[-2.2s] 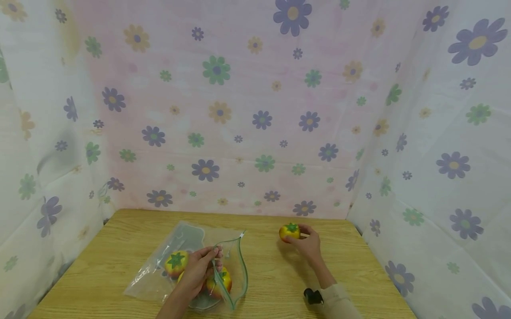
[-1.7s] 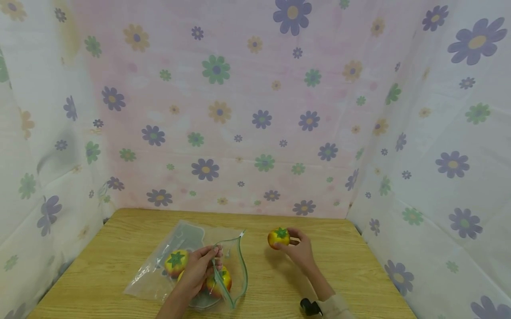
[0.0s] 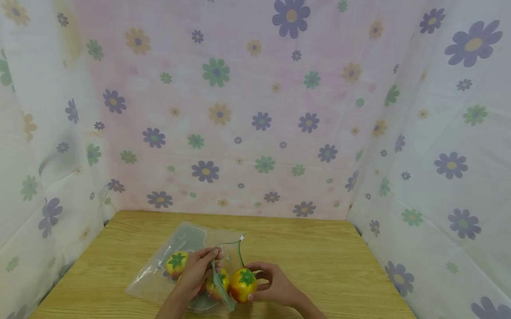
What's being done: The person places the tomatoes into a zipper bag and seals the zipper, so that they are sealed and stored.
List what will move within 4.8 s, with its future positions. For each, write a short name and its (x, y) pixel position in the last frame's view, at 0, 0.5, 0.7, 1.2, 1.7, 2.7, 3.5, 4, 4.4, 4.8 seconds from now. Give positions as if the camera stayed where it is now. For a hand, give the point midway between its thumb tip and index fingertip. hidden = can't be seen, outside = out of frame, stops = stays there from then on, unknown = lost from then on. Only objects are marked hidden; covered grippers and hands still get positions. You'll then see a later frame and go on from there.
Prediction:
yellow-red tomato: (244, 284) (236, 287) (234, 287) (231, 288) (229, 288) (223, 287) (219, 287) (219, 287) (215, 288) (213, 288)
right hand: (250, 282) (242, 284) (240, 286) (236, 284) (234, 283) (229, 280) (228, 280) (226, 280) (222, 280) (229, 275)

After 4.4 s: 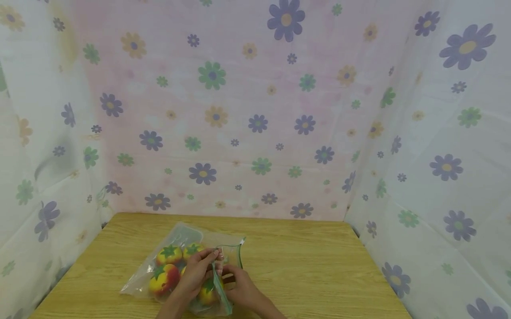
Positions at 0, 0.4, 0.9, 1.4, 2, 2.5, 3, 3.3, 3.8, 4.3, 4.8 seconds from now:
yellow-red tomato: (211, 291) (210, 291) (210, 291) (210, 291) (210, 291) (205, 293) (204, 292) (206, 288) (215, 274) (216, 256) (206, 245)
clear zipper bag with green dinosaur print: (186, 270) (186, 270) (186, 271) (187, 270) (186, 271) (188, 272) (194, 270) (202, 268) (218, 260) (225, 244) (225, 234)
left hand: (226, 252) (225, 252) (225, 252) (229, 252) (228, 251) (225, 254) (220, 258) (216, 256) (209, 261) (209, 254) (194, 236)
right hand: (219, 283) (225, 277) (249, 252) (246, 240) (246, 247) (241, 256) (242, 248) (244, 239) (250, 221) (259, 213) (268, 206)

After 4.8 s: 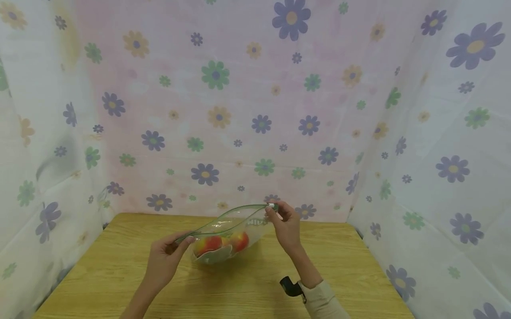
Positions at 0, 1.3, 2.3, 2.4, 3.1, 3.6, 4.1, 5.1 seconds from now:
clear zipper bag with green dinosaur print: (228, 236) (221, 243) (221, 245) (220, 246) (219, 246) stops
left hand: (197, 238) (182, 195) (178, 197) (178, 197) (177, 198) (177, 198) (176, 186) (245, 195)
right hand: (271, 207) (275, 197) (276, 201) (274, 202) (273, 201) stops

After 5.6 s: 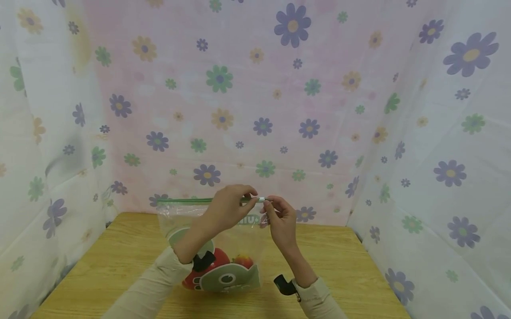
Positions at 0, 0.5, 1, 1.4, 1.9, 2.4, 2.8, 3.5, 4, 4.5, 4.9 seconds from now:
left hand: (263, 199) (267, 204) (265, 203) (261, 204) (254, 204) (248, 204) (241, 205) (229, 207) (221, 206) (212, 207) (203, 207)

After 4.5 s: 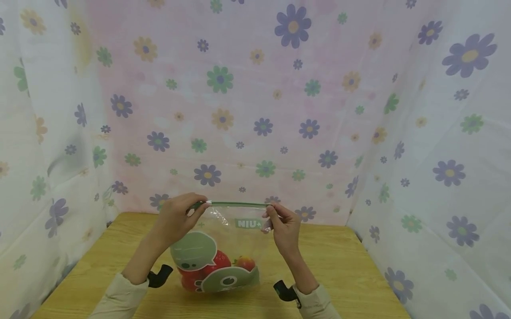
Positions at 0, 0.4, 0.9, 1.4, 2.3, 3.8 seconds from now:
clear zipper bag with green dinosaur print: (219, 248) (219, 249) (222, 247) (223, 249) (226, 262) (233, 257)
left hand: (213, 206) (204, 207) (186, 204) (175, 206) (178, 203) (205, 202)
right hand: (272, 208) (272, 209) (279, 210) (279, 211) (285, 213) (280, 207)

